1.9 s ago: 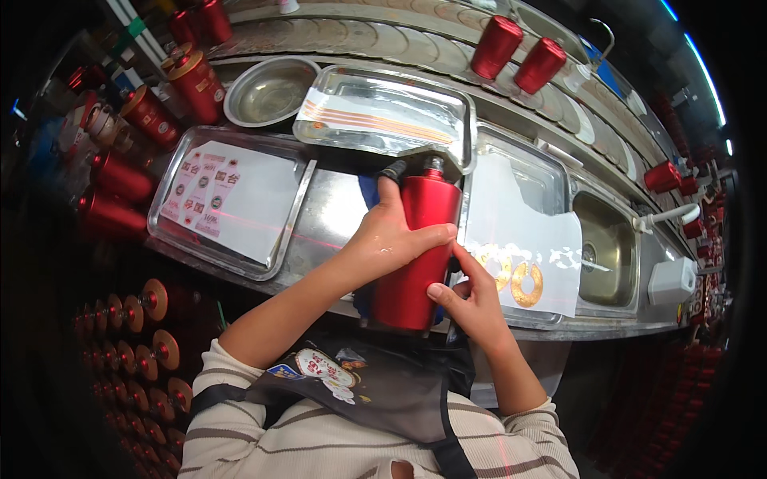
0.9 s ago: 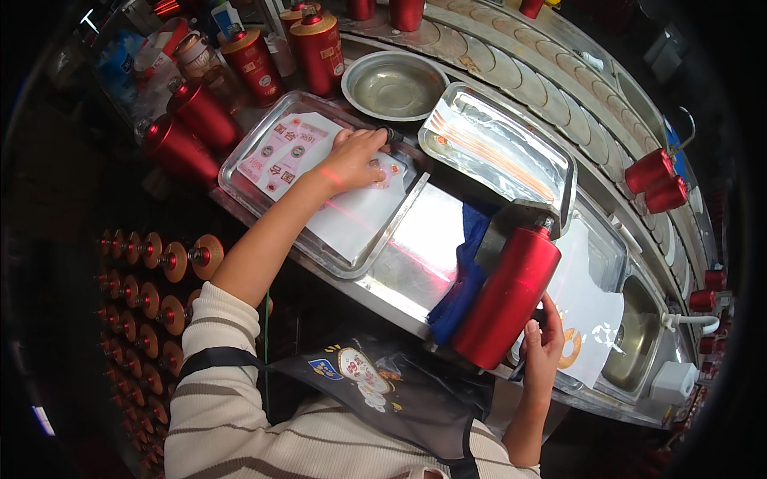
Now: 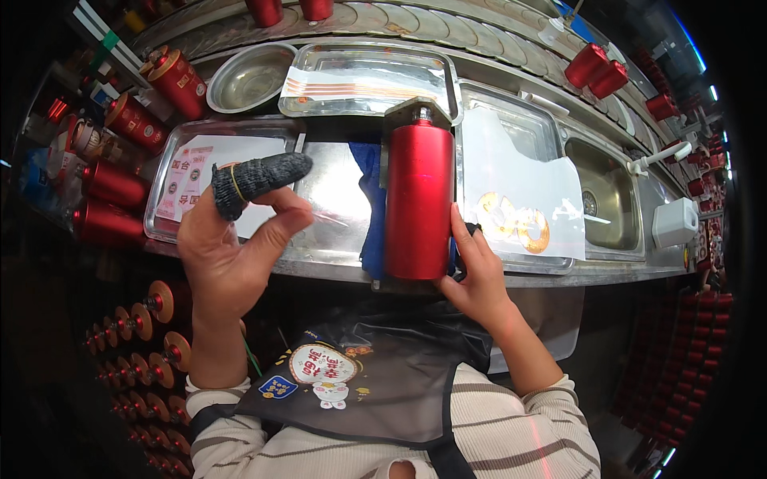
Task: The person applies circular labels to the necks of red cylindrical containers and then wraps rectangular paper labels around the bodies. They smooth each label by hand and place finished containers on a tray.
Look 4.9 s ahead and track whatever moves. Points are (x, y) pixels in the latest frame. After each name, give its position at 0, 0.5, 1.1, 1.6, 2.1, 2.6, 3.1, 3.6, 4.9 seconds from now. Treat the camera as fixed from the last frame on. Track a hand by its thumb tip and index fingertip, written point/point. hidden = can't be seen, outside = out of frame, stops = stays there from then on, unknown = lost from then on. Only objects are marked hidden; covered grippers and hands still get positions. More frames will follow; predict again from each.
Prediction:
printed label decal with gold characters: (285, 186) (431, 205) (416, 211) (423, 205) stops
dark blue squeegee card: (483, 266) (480, 263) (468, 252) hidden hidden hidden hidden hidden hidden
left hand: (302, 207)/(289, 178) (442, 151)/(433, 135) (402, 217)/(373, 168) (423, 268)/(421, 192) (423, 267)/(421, 191) (421, 263)/(425, 189) (420, 265)/(416, 184) (420, 263)/(413, 180) (415, 258)/(411, 179)
right hand: (441, 273)/(456, 203) (445, 254)/(449, 206) (431, 250)/(446, 182) (426, 253)/(432, 175) (421, 249)/(428, 171) (424, 245)/(431, 164) (424, 246)/(432, 164) (427, 235)/(436, 157) (438, 244)/(446, 170)

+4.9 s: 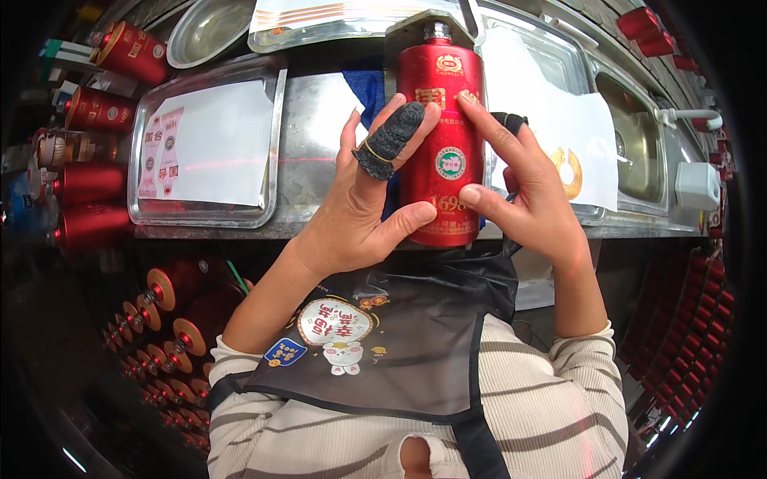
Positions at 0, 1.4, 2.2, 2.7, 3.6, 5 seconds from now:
dark blue squeegee card: hidden hidden hidden hidden (516, 245) (500, 59)
left hand: (437, 216)/(428, 116) (439, 222)/(430, 118) (440, 224)/(428, 118) (440, 225)/(426, 113) (418, 203)/(385, 99) (444, 245)/(392, 127)
right hand: (465, 195)/(472, 102) (453, 201)/(463, 96) (456, 198)/(468, 88) (450, 191)/(460, 88) (478, 184)/(488, 100) (487, 70)/(496, 47)

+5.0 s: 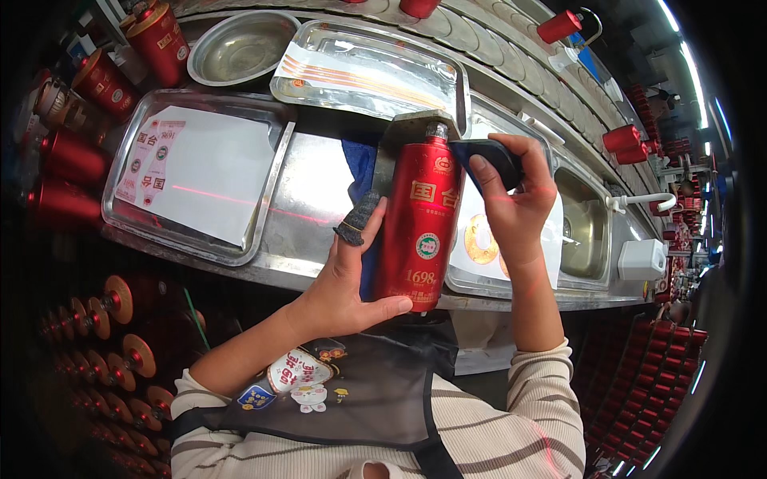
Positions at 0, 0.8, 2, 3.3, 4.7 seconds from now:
dark blue squeegee card: (485, 163) (455, 295) (491, 213) (361, 276) (485, 243)
left hand: (407, 308)/(381, 202) (402, 293)/(379, 218) (418, 222)/(388, 214) (335, 231)/(339, 235) (286, 64)/(269, 47)
right hand: (472, 170)/(485, 153) (451, 285)/(468, 278) (488, 199)/(502, 200) (381, 282)/(364, 277) (485, 238)/(495, 219)

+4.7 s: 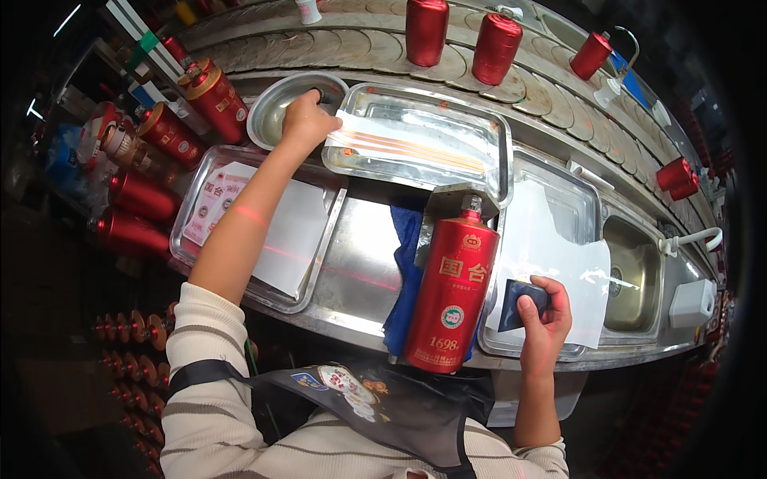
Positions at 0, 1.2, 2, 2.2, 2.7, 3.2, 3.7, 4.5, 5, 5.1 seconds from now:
thin gold strip label: hidden (421, 131) (439, 363) (433, 349) stops
dark blue squeegee card: (520, 304) (482, 155) (489, 346) (481, 403) (484, 399) (479, 400) (478, 395) (469, 393) (464, 391) (463, 391)
left hand: (336, 125)/(319, 108) (444, 86)/(429, 75) (396, 344)/(383, 298) (391, 336)/(381, 294) (397, 337)/(388, 295) (394, 335)/(387, 294) (384, 316)/(379, 277) (429, 347)/(420, 288) (419, 339)/(415, 288) (403, 328)/(411, 285)
right hand: (520, 299)/(531, 280) (446, 134)/(429, 118) (492, 368)/(497, 370) (471, 361)/(477, 365) (477, 356)/(480, 361) (474, 359)/(476, 365) (475, 353)/(475, 360) (453, 348)/(472, 347) (459, 346)/(473, 345) (466, 346)/(475, 344)

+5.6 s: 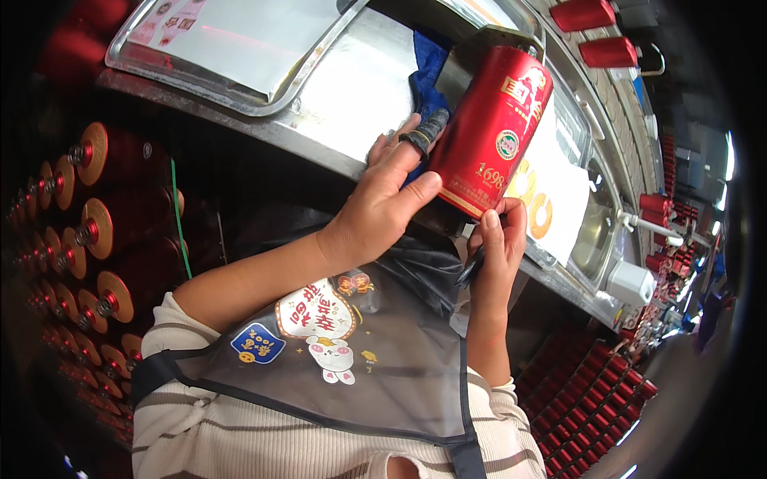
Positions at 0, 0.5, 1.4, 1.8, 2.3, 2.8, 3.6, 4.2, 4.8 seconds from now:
red cylindrical bottle: (491, 129) (491, 129) (493, 132) (478, 118) (477, 122) (486, 116) (485, 123) (473, 120) (474, 120)
printed label decal with gold characters: (511, 134) (511, 134) (511, 134) (500, 113) (486, 118) (501, 109) hidden hidden hidden
thin gold strip label: (460, 202) (471, 200) (456, 194) (456, 201) (453, 204) (474, 213) (468, 209) (444, 197) (453, 202)
dark blue squeegee card: (471, 266) (476, 268) (469, 269) (486, 273) (486, 278) (483, 269) (482, 270) (484, 273) (495, 289)
left hand: (437, 176)/(440, 141) (427, 234)/(406, 212) (446, 240)/(432, 222) (437, 199)/(455, 165) (400, 214)/(424, 185) (455, 209)/(475, 191) (426, 218)/(458, 200) (399, 214)/(402, 181) (396, 213)/(401, 185)
right hand: (485, 208)/(492, 214) (491, 208)/(497, 212) (477, 207)/(483, 210) (477, 216)/(479, 219) (484, 218)/(485, 225) (477, 216)/(477, 218) (480, 215)/(479, 218) (482, 214)/(478, 219) (498, 230)/(496, 234)

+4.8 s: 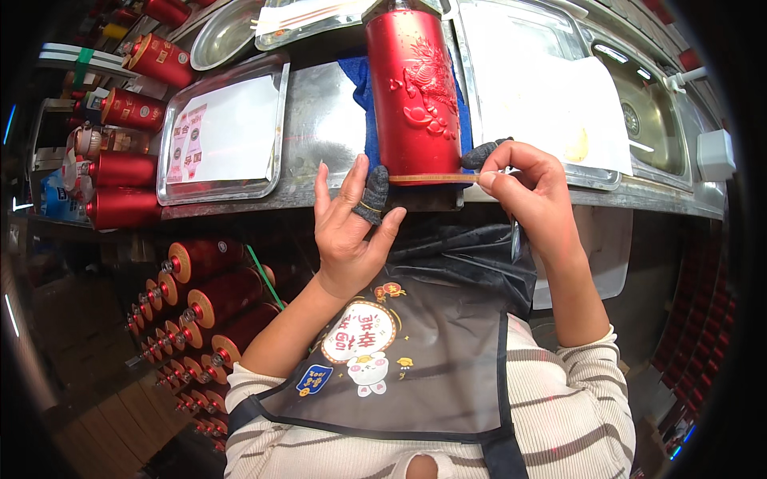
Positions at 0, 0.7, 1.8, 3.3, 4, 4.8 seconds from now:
thin gold strip label: (431, 178) (461, 176) (456, 177) (427, 183) (444, 182) (386, 183)
dark blue squeegee card: (515, 242) (508, 229) (509, 230) (461, 255) (433, 238) (441, 242)
left hand: (399, 213)/(386, 188) (417, 202)/(431, 175) (418, 204)/(427, 180) (423, 187)/(406, 133) (404, 210)/(397, 183) (406, 213)/(406, 186)
right hand: (484, 180)/(485, 185) (478, 172)/(479, 177) (475, 174)/(479, 181) (456, 193)/(456, 166) (421, 178)/(453, 143) (437, 176)/(452, 144)

